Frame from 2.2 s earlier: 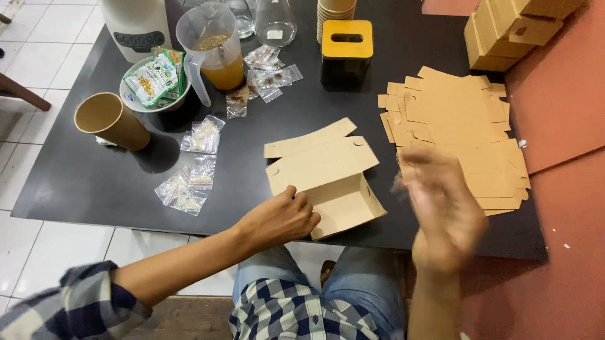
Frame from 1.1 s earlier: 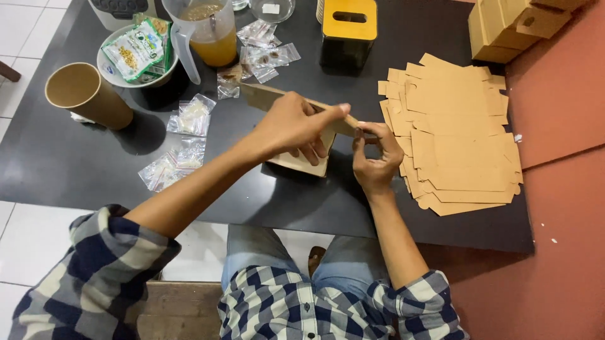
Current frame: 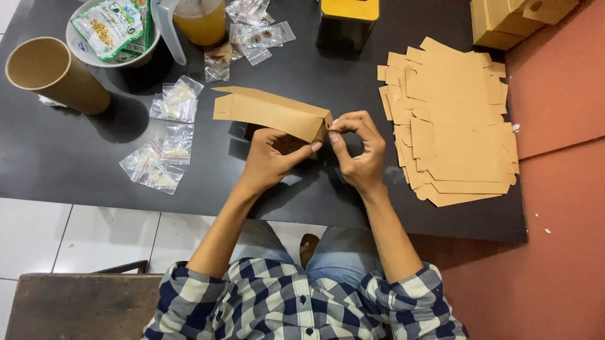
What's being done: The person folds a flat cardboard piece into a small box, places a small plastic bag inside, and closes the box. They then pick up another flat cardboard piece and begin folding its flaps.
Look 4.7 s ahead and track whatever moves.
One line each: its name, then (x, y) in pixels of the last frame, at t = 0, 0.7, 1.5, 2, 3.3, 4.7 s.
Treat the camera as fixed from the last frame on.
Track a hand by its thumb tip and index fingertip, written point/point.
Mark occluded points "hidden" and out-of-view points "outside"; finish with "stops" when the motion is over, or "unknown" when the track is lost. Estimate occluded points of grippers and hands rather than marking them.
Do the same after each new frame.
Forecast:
brown cardboard box with hinged lid: (274, 121) (274, 118) (269, 119) (269, 120) (266, 121) (311, 122)
left hand: (321, 146)/(320, 140) (320, 143)/(315, 130) (312, 141)/(313, 126) (309, 143)/(312, 131) (309, 142)/(306, 134) (271, 120)/(232, 86)
right hand: (331, 130)/(331, 130) (324, 137)/(322, 136) (321, 136)/(320, 132) (319, 137)/(319, 137) (317, 139)/(319, 136) (360, 125)/(369, 95)

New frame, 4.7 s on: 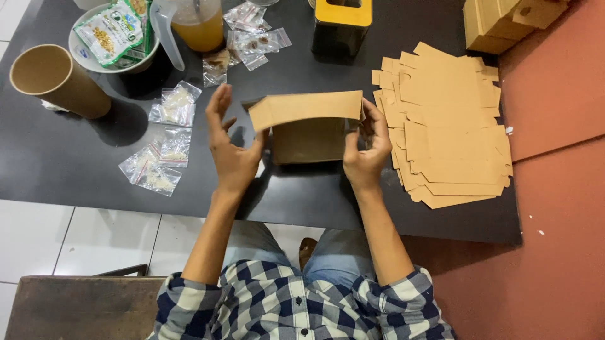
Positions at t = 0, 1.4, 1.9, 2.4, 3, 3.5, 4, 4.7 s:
brown cardboard box with hinged lid: (306, 126) (340, 141) (341, 142) (340, 146) (356, 166) (355, 184) (357, 187) (315, 179)
left hand: (267, 124)/(229, 91) (315, 180)/(316, 177) (312, 176)/(313, 172) (309, 180)/(312, 176) (301, 185)/(308, 179) (305, 193)/(307, 185) (307, 182)/(308, 180) (271, 163)/(267, 170)
right hand: (354, 128)/(362, 100) (332, 174)/(334, 170) (329, 178)/(328, 176) (328, 181)/(324, 179) (316, 191)/(319, 184) (315, 189)/(318, 184) (318, 184)/(322, 177) (284, 212)/(286, 205)

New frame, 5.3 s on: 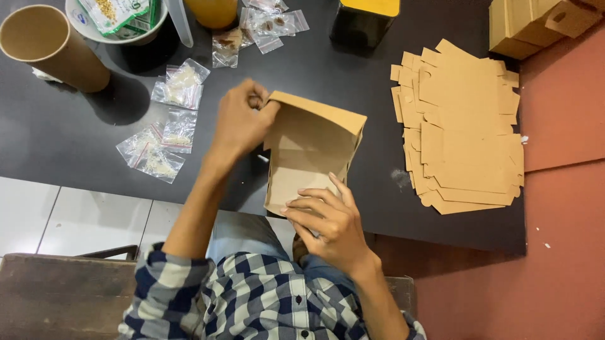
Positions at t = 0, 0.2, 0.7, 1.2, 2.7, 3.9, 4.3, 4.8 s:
brown cardboard box with hinged lid: (312, 151) (318, 137) (320, 110) (309, 133) (318, 123) stops
small plastic bag with dark brown pieces: (225, 49) (225, 49) (225, 49) (225, 49) (225, 49) hidden (305, 154) (307, 151)
left hand: (273, 102)/(263, 108) (280, 92)/(294, 80) (302, 55)/(317, 56) (293, 49)/(307, 58) (296, 49)/(308, 58) stops
right hand: (288, 217)/(285, 215) (291, 202)/(287, 198) (291, 164)/(288, 162) (255, 70)/(250, 64) (323, 119)/(317, 115) (302, 148)/(309, 147) (311, 161)/(304, 160) (308, 152)/(310, 150)

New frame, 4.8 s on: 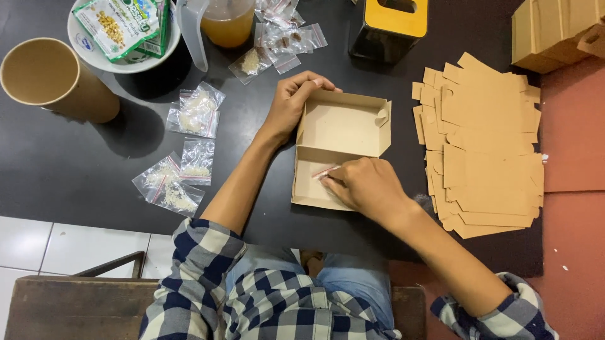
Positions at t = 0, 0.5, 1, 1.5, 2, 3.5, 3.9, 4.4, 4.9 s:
brown cardboard box with hinged lid: (340, 149) (341, 150) (334, 161) (334, 158) (338, 148) (353, 157) (363, 134) (345, 145) (325, 155)
small plastic bag with beige contents: (249, 63) (249, 63) (249, 63) (249, 75) (308, 189) (389, 202) (389, 202) (389, 202) hidden
left hand: (322, 80)/(334, 86) (321, 79)/(332, 85) (316, 73)/(329, 79) (315, 75)/(328, 85) (318, 79)/(330, 88) (314, 83)/(333, 77) (343, 209)/(303, 146) (343, 210)/(272, 160) (335, 212)/(294, 158)
right hand: (331, 182)/(332, 177) (330, 195)/(324, 176) (264, 67)/(279, 66) (264, 68)/(260, 73) (321, 197)/(316, 190) (396, 141)/(399, 118) (403, 144)/(430, 110) (374, 172)/(416, 123) (353, 184)/(357, 153)

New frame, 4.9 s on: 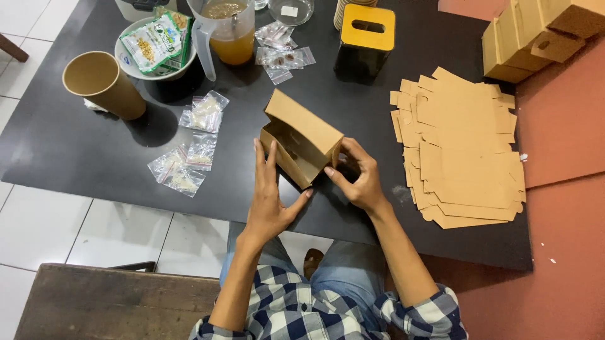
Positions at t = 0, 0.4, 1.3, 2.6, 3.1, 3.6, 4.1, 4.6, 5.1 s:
brown cardboard box with hinged lid: (301, 139) (297, 148) (294, 148) (300, 146) (299, 147) (297, 144) (301, 141) (324, 137) (369, 178)
left hand: (311, 191)/(272, 138) (312, 192)/(278, 144) (314, 186)/(281, 143) (316, 189)/(287, 156) (318, 188)/(264, 136) (317, 186)/(280, 140) (312, 180)/(283, 142) (314, 186)/(281, 143) (313, 196)/(289, 159)
right hand: (327, 167)/(330, 139) (323, 177)/(318, 143) (326, 178)/(316, 147) (311, 183)/(316, 156) (315, 181)/(317, 161) (313, 183)/(314, 164) (313, 183)/(314, 163) (315, 175)/(328, 155) (350, 215)/(369, 194)

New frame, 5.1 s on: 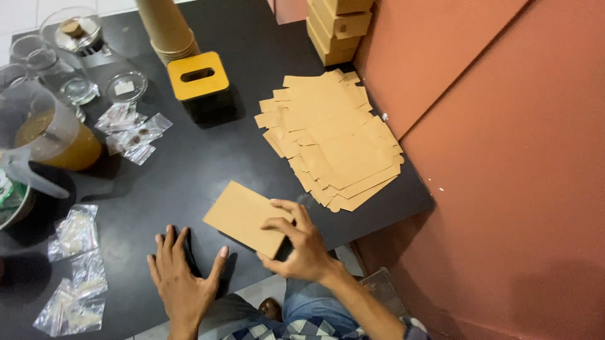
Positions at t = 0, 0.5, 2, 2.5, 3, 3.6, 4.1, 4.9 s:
brown cardboard box with hinged lid: (248, 219) (322, 185) (293, 46) (296, 41) stops
flat die-cut cardboard sheet: (338, 135) (338, 135) (338, 135) (338, 135) (338, 135) (336, 126) (330, 102) (247, 191)
right hand: (260, 254)/(265, 227) (355, 195)/(341, 180) (289, 80)/(293, 54) (290, 80)/(291, 79) (290, 84)/(291, 81) (308, 170)/(320, 150) (359, 124)/(353, 132) (296, 168)/(291, 169)

